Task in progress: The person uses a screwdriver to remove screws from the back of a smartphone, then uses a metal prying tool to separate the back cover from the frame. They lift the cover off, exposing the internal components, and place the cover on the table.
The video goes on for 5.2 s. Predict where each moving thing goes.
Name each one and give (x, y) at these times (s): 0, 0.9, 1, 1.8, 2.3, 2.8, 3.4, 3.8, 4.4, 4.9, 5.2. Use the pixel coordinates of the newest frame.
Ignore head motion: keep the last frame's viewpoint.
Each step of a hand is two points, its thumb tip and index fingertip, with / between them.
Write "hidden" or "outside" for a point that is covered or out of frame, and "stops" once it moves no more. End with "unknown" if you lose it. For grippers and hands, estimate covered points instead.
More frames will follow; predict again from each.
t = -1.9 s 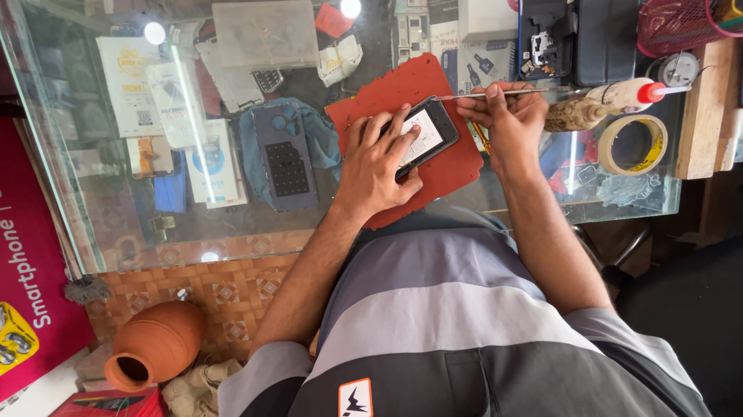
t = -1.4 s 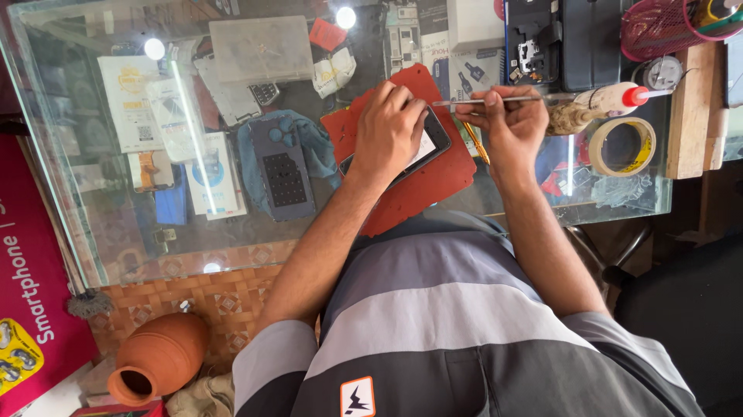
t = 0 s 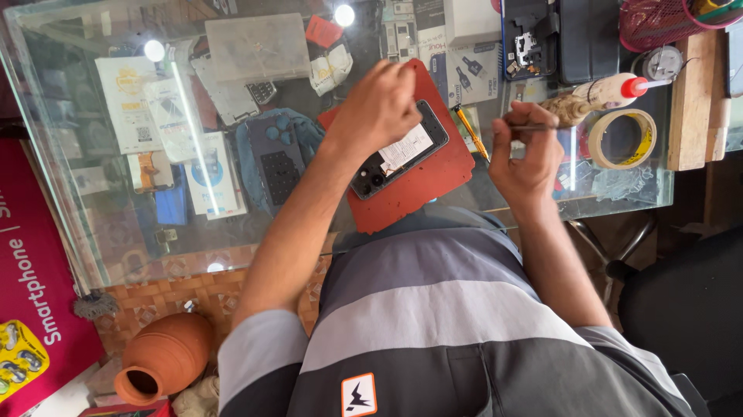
smartphone: (399, 151) (399, 151) (399, 151) (398, 144) (396, 142) (399, 141) (399, 142) (397, 142) (413, 124) (390, 145) (390, 145)
orange screwdriver: (470, 131) (481, 105) (484, 104) (458, 103) (437, 107) (431, 109) (439, 109) (446, 102) (467, 107) (474, 111) (476, 109)
left hand: (401, 99)/(400, 91) (277, 170)/(273, 148) (310, 170)/(305, 147) (401, 179)/(389, 147) (401, 178)/(389, 147) (401, 177)/(390, 145) (401, 178)/(391, 146) (400, 178)/(391, 145) (430, 148)/(427, 131) (291, 170)/(288, 161) (276, 179)/(268, 152)
right hand: (496, 123)/(517, 108) (475, 121)/(489, 103) (476, 116)/(505, 88) (451, 111)/(479, 94) (429, 111)/(438, 101) (429, 117)/(443, 102) (445, 119)/(450, 96) (434, 116)/(459, 87) (455, 121)/(503, 81) (485, 123)/(486, 88) (486, 121)/(488, 100)

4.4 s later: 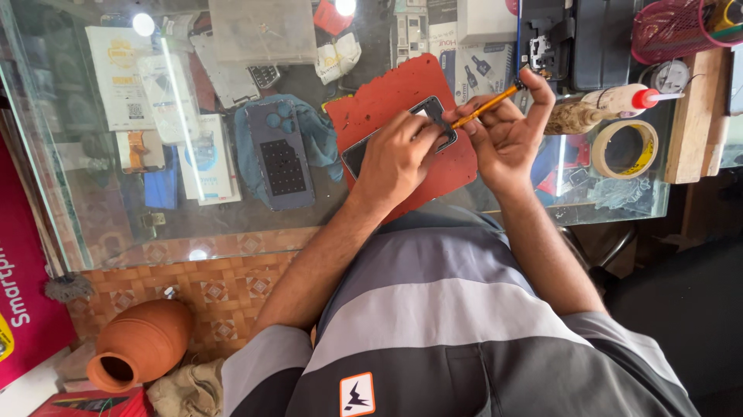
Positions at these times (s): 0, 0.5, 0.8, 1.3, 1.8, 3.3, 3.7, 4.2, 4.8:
smartphone: (425, 120) (400, 141) (400, 141) (399, 142) (401, 140) (412, 140) (375, 129) (380, 137) (381, 137)
metal prying tool: hidden hidden hidden (501, 99) (501, 99) (501, 99) (513, 111) (506, 116) (452, 148)
orange screwdriver: (485, 107) (486, 111) (485, 111) (477, 114) (478, 127) stops
left hand: (442, 145)/(440, 128) (299, 160)/(296, 150) (282, 168)/(276, 141) (378, 204)/(330, 127) (385, 189)/(337, 131) (432, 167)/(414, 127) (396, 141)/(377, 116) stops
right hand: (468, 120)/(521, 83) (497, 124)/(502, 88) (498, 122)/(501, 101) (491, 126)/(497, 115) (466, 138)/(469, 120) (436, 207)/(440, 162) (513, 137)/(522, 132) (511, 141)/(522, 139) (478, 164)/(477, 158)

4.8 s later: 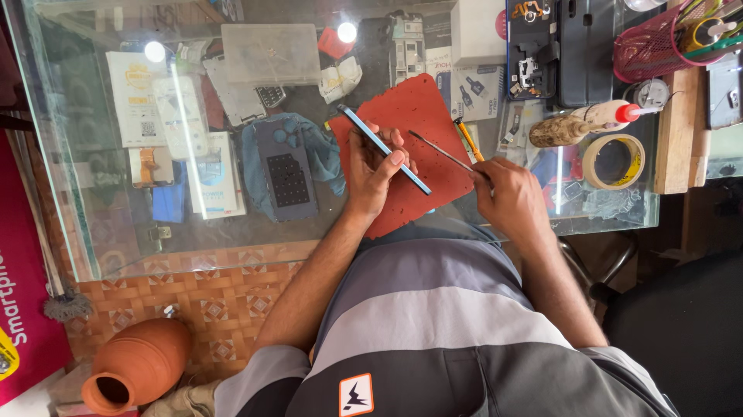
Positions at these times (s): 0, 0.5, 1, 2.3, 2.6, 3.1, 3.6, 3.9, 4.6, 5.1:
smartphone: (383, 148) (383, 147) (384, 148) (381, 146) (381, 146) (382, 144) (335, 147) (220, 197) (326, 164) (374, 139)
metal prying tool: (450, 158) (483, 168) (510, 179) (459, 254) (481, 201) (411, 180) (412, 160) (335, 140) (466, 110) (528, 171)
SIM tray with red and white card: hidden hidden hidden hidden hidden hidden (404, 186) (339, 171) (313, 167) (294, 165)
left hand: (400, 155)/(378, 128) (403, 153)/(377, 131) (406, 154)/(379, 132) (416, 151)/(380, 137) (419, 153)/(377, 132) (420, 157)/(368, 132) (368, 153)/(326, 139) (239, 187)/(213, 178) (340, 163)/(277, 132) (395, 140)/(328, 104)
right hand: (475, 173)/(474, 167) (464, 178)/(473, 175) (460, 183)/(463, 177) (440, 187)/(443, 194) (463, 180)/(451, 174) (421, 193)/(429, 189) (419, 187)/(426, 190) (359, 169)/(365, 168) (444, 127)/(439, 127) (491, 150)/(492, 147)

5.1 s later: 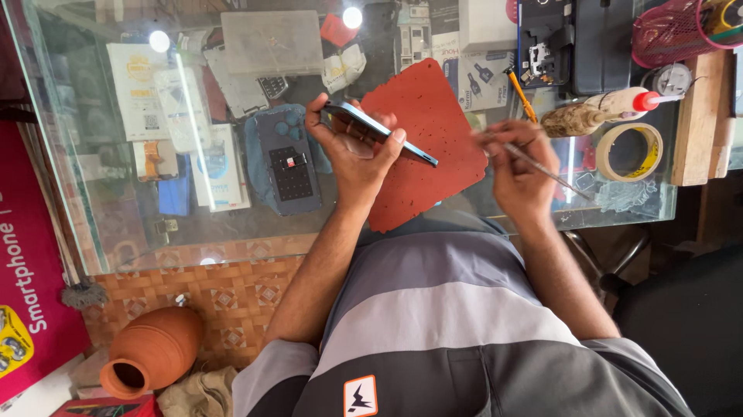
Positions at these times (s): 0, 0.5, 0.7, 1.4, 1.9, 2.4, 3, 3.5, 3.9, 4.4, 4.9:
smartphone: (377, 133) (381, 136) (380, 135) (376, 135) (392, 146) (415, 159) (435, 161) (441, 155) (445, 158) (445, 169) (449, 159)
metal prying tool: (536, 166) (516, 184) (513, 187) (472, 188) (547, 203) (548, 207) (564, 245) (549, 257) (582, 193) (565, 244) (488, 278)
left hand: (398, 135)/(329, 98) (396, 130)/(332, 105) (397, 130)/(332, 106) (399, 131)/(331, 108) (427, 156)/(358, 115) (446, 170)/(403, 132) (468, 174)/(423, 144) (471, 162)/(429, 141) (476, 166)/(431, 143) (484, 192)/(442, 152) (473, 184)/(448, 149)
right hand: (498, 144)/(499, 140) (459, 172)/(469, 169) (459, 171)/(467, 170) (434, 154)/(441, 157) (472, 172)/(488, 174) (481, 183)/(500, 179) (489, 182)/(503, 196) (488, 173)/(494, 186) (499, 169)/(512, 171) (478, 185)/(496, 192) (459, 184)/(465, 190)

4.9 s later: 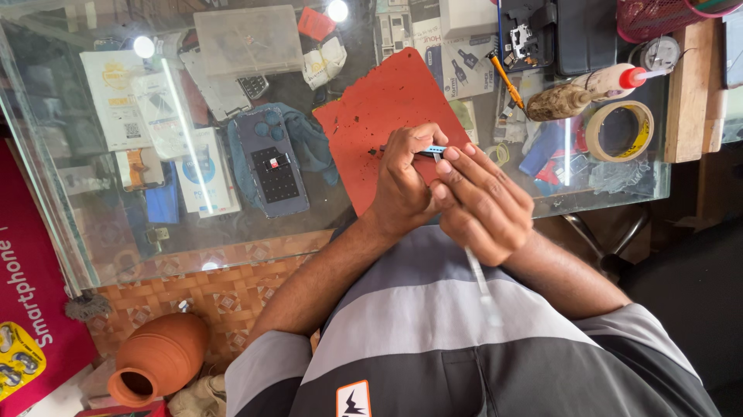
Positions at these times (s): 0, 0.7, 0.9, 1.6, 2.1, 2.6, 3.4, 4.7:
smartphone: (432, 152) (406, 144) (405, 142) (410, 140) (415, 139) (404, 145) (410, 116) (400, 126)
metal prying tool: (476, 272) (548, 147) (526, 143) (538, 164) (494, 222) (520, 165) (535, 161) (494, 187)
left hand: (459, 176)/(430, 141) (381, 148)/(369, 135) (389, 148)/(375, 140) (400, 140)/(381, 138) (402, 140)/(384, 140) (390, 141)/(366, 120) (427, 127)/(368, 75) (450, 150)/(391, 100)
right hand: (441, 177)/(448, 183) (493, 141)/(505, 139) (476, 140)/(482, 138) (478, 145)/(484, 148) (455, 149)/(462, 161) (456, 144)/(460, 139) (481, 146)/(487, 143) (436, 143)/(447, 142)

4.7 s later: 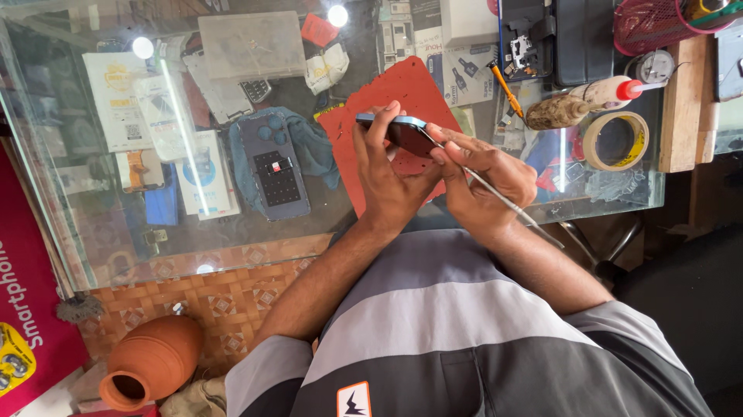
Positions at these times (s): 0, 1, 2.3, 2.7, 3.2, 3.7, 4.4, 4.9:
smartphone: (402, 131) (411, 148) (374, 168) (407, 196) (408, 186) (426, 194) stops
metal prying tool: (493, 191) (559, 209) (540, 179) (471, 163) (467, 162) (510, 180) (508, 167) (496, 156)
light blue phone back frame: hidden hidden (374, 168) (407, 196) (408, 186) (393, 200) stops
left hand: (450, 155)/(393, 105) (440, 158)/(385, 111) (333, 146)/(362, 83) (367, 168)/(396, 151) (445, 225)/(371, 125) (399, 232)/(394, 130) (408, 245)/(387, 129) (402, 243)/(390, 129)
right hand: (437, 147)/(448, 147) (472, 168)/(491, 168) (476, 163)/(472, 144) (427, 161)/(433, 129) (426, 160)/(436, 130) (464, 169)/(465, 154) (469, 165)/(463, 166) (481, 149)/(468, 157)

